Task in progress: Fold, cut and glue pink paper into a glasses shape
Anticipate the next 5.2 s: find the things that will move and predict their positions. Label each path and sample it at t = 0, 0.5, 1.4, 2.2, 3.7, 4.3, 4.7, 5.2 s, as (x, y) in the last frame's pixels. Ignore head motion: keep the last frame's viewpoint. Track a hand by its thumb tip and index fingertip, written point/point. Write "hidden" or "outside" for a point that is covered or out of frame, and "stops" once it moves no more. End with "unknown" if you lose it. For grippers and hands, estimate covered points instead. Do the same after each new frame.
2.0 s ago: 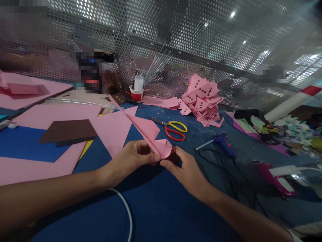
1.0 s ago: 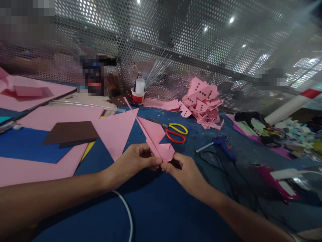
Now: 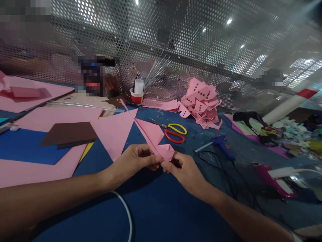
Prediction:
folded pink paper glasses: (156, 143) (156, 143) (156, 145) (157, 146) (158, 190) (154, 192) stops
left hand: (164, 158)/(164, 159) (164, 158)/(162, 161) (164, 159)/(161, 163) (161, 149)/(155, 157) (166, 164)/(160, 172) (164, 164)/(159, 169) stops
right hand: (163, 163)/(163, 167) (163, 164)/(161, 165) (162, 165)/(161, 164) (161, 169)/(161, 167) (166, 157)/(166, 160) (168, 155)/(165, 159) (164, 160)/(163, 160) (163, 162)/(163, 161)

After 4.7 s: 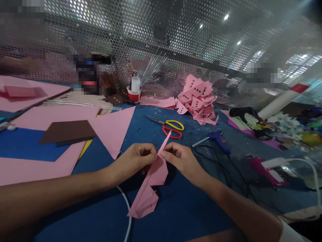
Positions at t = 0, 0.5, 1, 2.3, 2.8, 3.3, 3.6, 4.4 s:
folded pink paper glasses: (149, 183) (150, 183) (151, 183) (157, 186) (156, 181) (156, 180) (156, 180) (157, 175)
left hand: (160, 157)/(154, 162) (161, 158)/(155, 163) (161, 158)/(155, 162) (162, 154)/(157, 160) (163, 159)/(158, 163) (163, 164)/(157, 169) (164, 166)/(159, 171) (165, 164)/(159, 171)
right hand: (161, 153)/(160, 154) (160, 155)/(161, 155) (161, 156)/(161, 157) (164, 161)/(159, 155) (162, 155)/(163, 158) (163, 154)/(163, 158) (163, 155)/(164, 161) (166, 151)/(167, 158)

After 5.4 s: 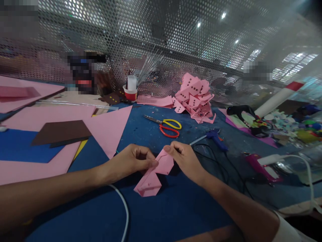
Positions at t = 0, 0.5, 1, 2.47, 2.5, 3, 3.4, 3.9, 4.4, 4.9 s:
folded pink paper glasses: (154, 172) (155, 172) (157, 168) (165, 151) (165, 151) (164, 153) (168, 147) (166, 149) (159, 156) (155, 161)
left hand: (160, 163)/(154, 168) (161, 164)/(154, 168) (159, 164)/(153, 170) (160, 157)/(158, 162) (160, 157)/(158, 162) (159, 158)/(155, 163) (157, 150)/(155, 159) (158, 153)/(153, 161) stops
right hand: (165, 147)/(175, 157) (165, 148)/(169, 157) (166, 146)/(173, 157) (179, 134)/(187, 147) (178, 134)/(187, 147) (176, 136)/(185, 149) (182, 132)/(188, 146) (180, 134)/(188, 148) (173, 139)/(179, 153) (167, 146)/(172, 157)

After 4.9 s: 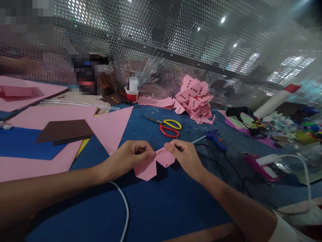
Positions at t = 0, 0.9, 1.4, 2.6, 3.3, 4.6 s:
folded pink paper glasses: (155, 159) (156, 154) (160, 153) (151, 140) (155, 132) (158, 137)
left hand: (158, 153)/(152, 160) (156, 149)/(154, 155) (157, 149)/(156, 154) (154, 145)/(152, 140) (148, 136)/(150, 128) (147, 129)/(149, 131)
right hand: (167, 144)/(171, 155) (170, 140)/(170, 152) (174, 137)/(171, 146) (158, 165)/(152, 163) (171, 144)/(170, 144) (179, 133)/(172, 131)

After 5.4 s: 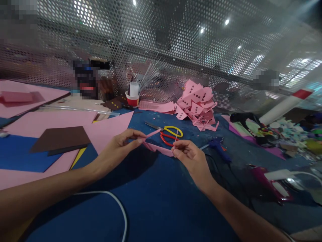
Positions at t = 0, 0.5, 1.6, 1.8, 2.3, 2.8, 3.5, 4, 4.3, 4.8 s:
folded pink paper glasses: (159, 148) (157, 153) (143, 169) (144, 162) (142, 162) (142, 160) (143, 158) (141, 157) (140, 155) (138, 155)
left hand: (144, 139)/(147, 137) (153, 164)/(160, 154) (150, 177)/(153, 175) (148, 176)/(153, 176) (151, 177)/(154, 176) (151, 174)/(153, 172) (151, 175)/(152, 177) (151, 175)/(152, 176) (152, 176)/(152, 175) (148, 174)/(151, 174)
right hand: (175, 150)/(174, 145) (165, 167)/(161, 165) (161, 176)/(161, 175) (161, 175)/(159, 175) (160, 172)/(158, 171) (161, 176)/(157, 171) (158, 177)/(157, 173) (157, 174)/(159, 176) (157, 172)/(161, 175) (160, 172)/(157, 173)

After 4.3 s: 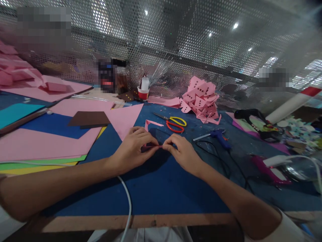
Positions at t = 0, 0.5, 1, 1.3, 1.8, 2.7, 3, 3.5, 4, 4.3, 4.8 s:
folded pink paper glasses: (149, 130) (147, 130) (147, 128) (146, 127) (147, 127) (147, 127) (148, 128) (149, 142) (155, 145) (157, 146) (152, 142)
left hand: (158, 146)/(159, 147) (155, 145)/(157, 147) (156, 145)/(157, 147) (155, 143)/(155, 145) (155, 144)/(155, 146) (156, 146)/(157, 148) (153, 141)/(158, 142) (147, 135)/(151, 138) (151, 142)/(157, 143) (152, 139)/(159, 135) (149, 128)/(144, 127)
right hand: (162, 145)/(165, 149) (165, 145)/(163, 146) (165, 144)/(163, 148) (164, 145)/(163, 147) (163, 147)/(164, 150) (161, 148)/(159, 150) (164, 145)/(164, 150) (170, 138)/(163, 144) (159, 152)/(161, 146) (166, 146)/(165, 147) (168, 145)/(167, 147)

